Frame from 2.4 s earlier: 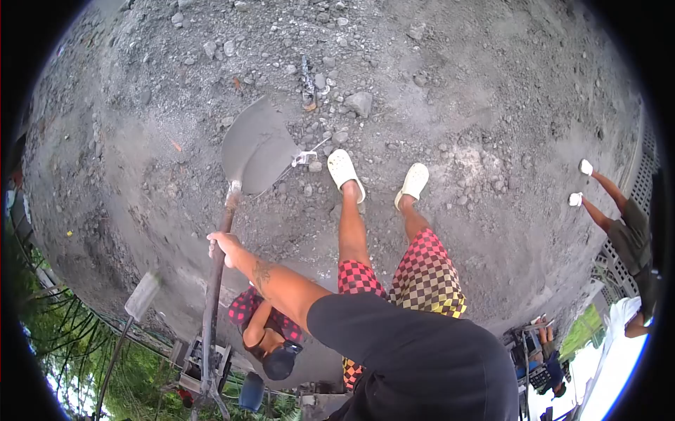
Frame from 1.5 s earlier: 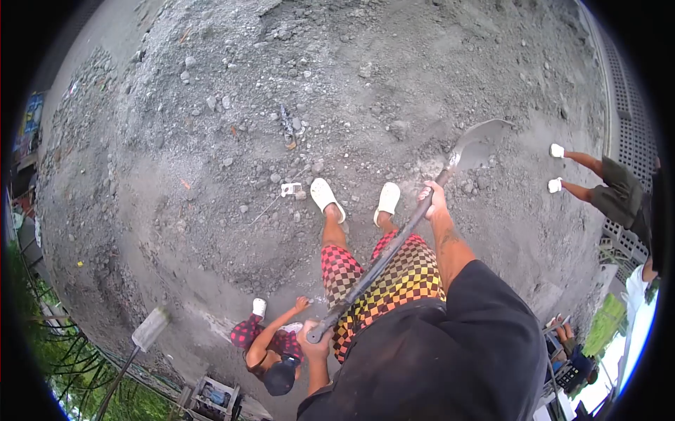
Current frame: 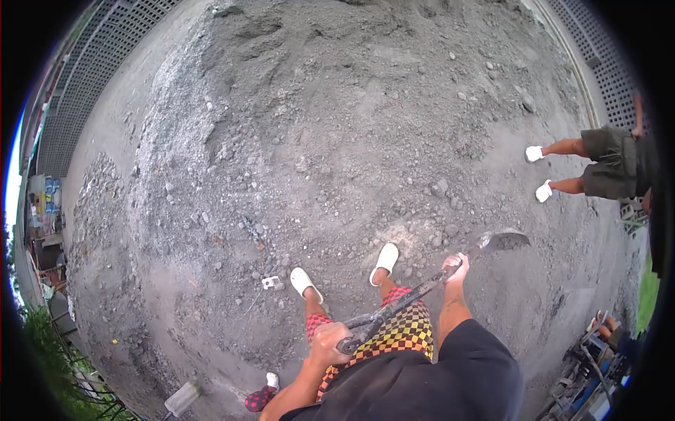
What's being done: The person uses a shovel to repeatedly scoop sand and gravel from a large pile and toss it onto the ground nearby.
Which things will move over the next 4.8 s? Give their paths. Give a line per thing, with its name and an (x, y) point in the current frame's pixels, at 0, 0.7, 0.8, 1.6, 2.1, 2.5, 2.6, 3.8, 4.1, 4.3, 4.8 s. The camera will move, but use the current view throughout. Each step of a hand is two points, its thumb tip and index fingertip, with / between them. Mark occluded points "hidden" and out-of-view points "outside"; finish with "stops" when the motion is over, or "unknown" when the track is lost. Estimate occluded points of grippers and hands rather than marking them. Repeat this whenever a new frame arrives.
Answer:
metal shovel with D-handle: (456, 267) (374, 216) (350, 176) (272, 13) (266, 44) (295, 56) (299, 57) (556, 191) (520, 170) (421, 120) (325, 41)
left hand: (352, 341)/(349, 337) (267, 312)/(259, 308) (247, 267)/(239, 268) (234, 20)/(230, 26) (246, 91)/(243, 96) (251, 125)/(248, 130) (246, 118)/(240, 122) (352, 94)/(351, 79) (322, 96)/(315, 88) (249, 101)/(244, 101) (260, 62)/(258, 69)
right hand: (459, 253)/(459, 261) (361, 201)/(365, 206) (338, 174)/(343, 178) (268, 31)/(266, 34) (291, 66)/(298, 80) (305, 66)/(316, 78) (301, 67)/(310, 78) (545, 190)/(538, 196) (508, 165)/(504, 171) (409, 133)/(409, 136) (312, 62)/(310, 70)

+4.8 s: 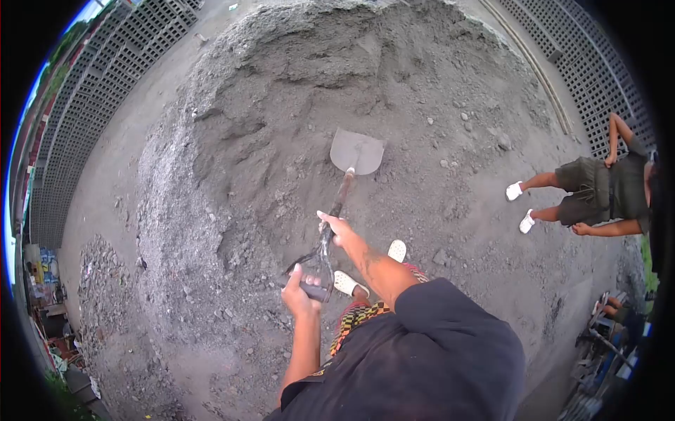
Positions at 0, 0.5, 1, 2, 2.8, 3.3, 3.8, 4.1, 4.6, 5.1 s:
metal shovel with D-handle: (337, 205) (327, 165) (336, 152) (343, 170) (429, 266) (373, 235) (291, 285) (350, 201) (363, 187) (359, 150)
left hand: (297, 263)/(298, 272) (299, 164)/(301, 176) (325, 150)/(322, 159) (313, 242)/(308, 245) (318, 303)/(312, 295) (288, 340)/(282, 341) (256, 406)/(254, 411) (321, 296)/(321, 298) (358, 271)/(352, 274) (308, 217)/(302, 220)
right hand: (323, 212)/(322, 219) (324, 168)/(319, 170) (336, 157)/(329, 158) (336, 185)/(339, 190) (444, 252)/(442, 259) (364, 236)/(367, 239) (281, 283)/(284, 285) (340, 215)/(341, 215) (355, 200)/(358, 199) (353, 159)/(357, 161)

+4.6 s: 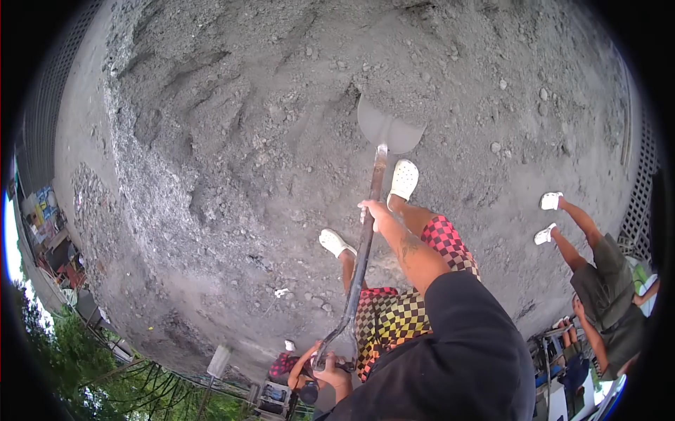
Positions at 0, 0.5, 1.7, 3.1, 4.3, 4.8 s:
metal shovel with D-handle: (373, 198) (381, 174) (380, 311) (407, 210) (317, 304) (415, 228)
left hand: (332, 351)/(326, 348) (275, 319)/(267, 321) (274, 373)/(269, 370) (316, 330)/(311, 330) (254, 393)/(254, 395) (309, 326)/(308, 330)
right hand: (359, 201)/(363, 203) (369, 153)/(375, 158) (374, 284)/(378, 290) (393, 197)/(395, 201) (303, 294)/(307, 297) (390, 208)/(392, 212)

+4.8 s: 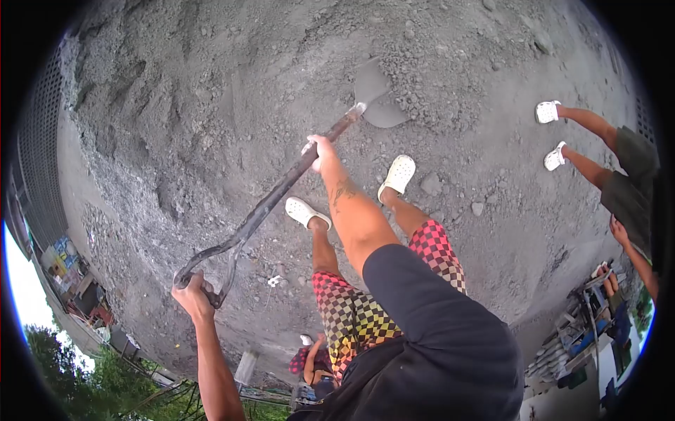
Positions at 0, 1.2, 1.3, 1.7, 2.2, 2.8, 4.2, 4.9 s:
metal shovel with D-handle: (324, 141) (311, 365) (236, 342) (145, 269) (108, 213) (79, 137) (199, 346) (95, 207)
left hand: (195, 274)/(195, 279) (200, 364)/(192, 359) (190, 364)/(185, 359) (216, 379)/(214, 376) unknown
right hand: (307, 137)/(311, 141) (420, 283)/(407, 297) (289, 240)/(298, 262) (162, 251)/(164, 250) unknown

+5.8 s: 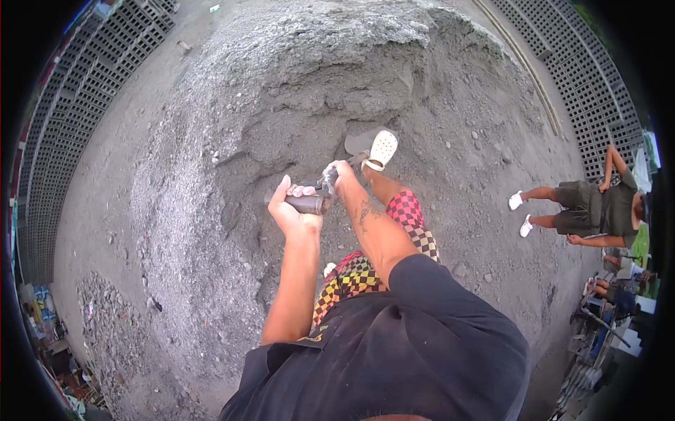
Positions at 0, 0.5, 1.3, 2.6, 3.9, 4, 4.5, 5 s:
metal shovel with D-handle: (340, 172) (359, 193) (361, 178) (500, 286) (339, 254) (338, 244) (344, 209) (325, 215)
left hand: (288, 182)/(288, 196) (342, 229)/(336, 236) (331, 250)/(324, 252) (386, 302)/(386, 297) (284, 291)/(292, 301) (281, 279)/(288, 290) (310, 243)/(310, 254) (285, 254)/(283, 260)
right hand: (331, 167)/(335, 170) (346, 188)/(344, 195) (351, 188)/(351, 197) (497, 269)/(491, 275) (323, 243)/(325, 247) (322, 236)/(324, 240) (335, 208)/(333, 214) (305, 225)/(307, 228)

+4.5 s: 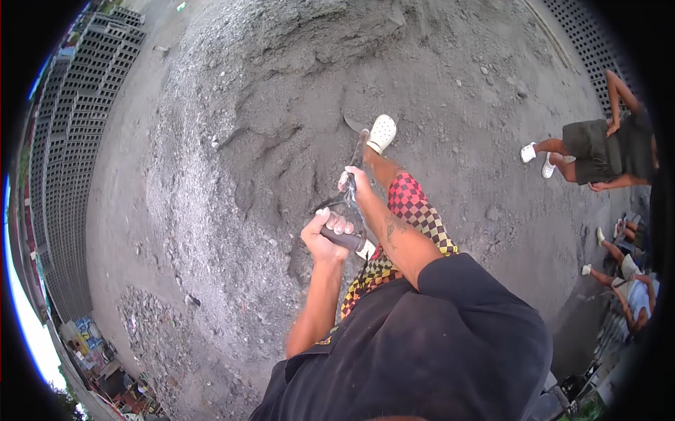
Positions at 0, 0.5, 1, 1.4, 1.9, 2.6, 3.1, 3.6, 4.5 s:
metal shovel with D-handle: (355, 163) (338, 174) (343, 187) (355, 159) (364, 142) (367, 174) (493, 178) (598, 265) (453, 167)
left hand: (321, 208)/(323, 220) (301, 224)/(301, 231) (314, 258)/(315, 260) (318, 242)/(310, 244) (338, 232)/(327, 234) (320, 281)/(317, 283) (421, 202)/(414, 203) (611, 287)/(609, 280) (473, 267)/(464, 266)
right hand: (347, 165)/(347, 171) (320, 189)/(323, 191) (401, 190)/(399, 185) (374, 171)/(373, 172) (368, 149)/(376, 155) (353, 189)/(354, 189) (469, 173)/(468, 174) (584, 251)/(582, 252) (418, 171)/(417, 171)

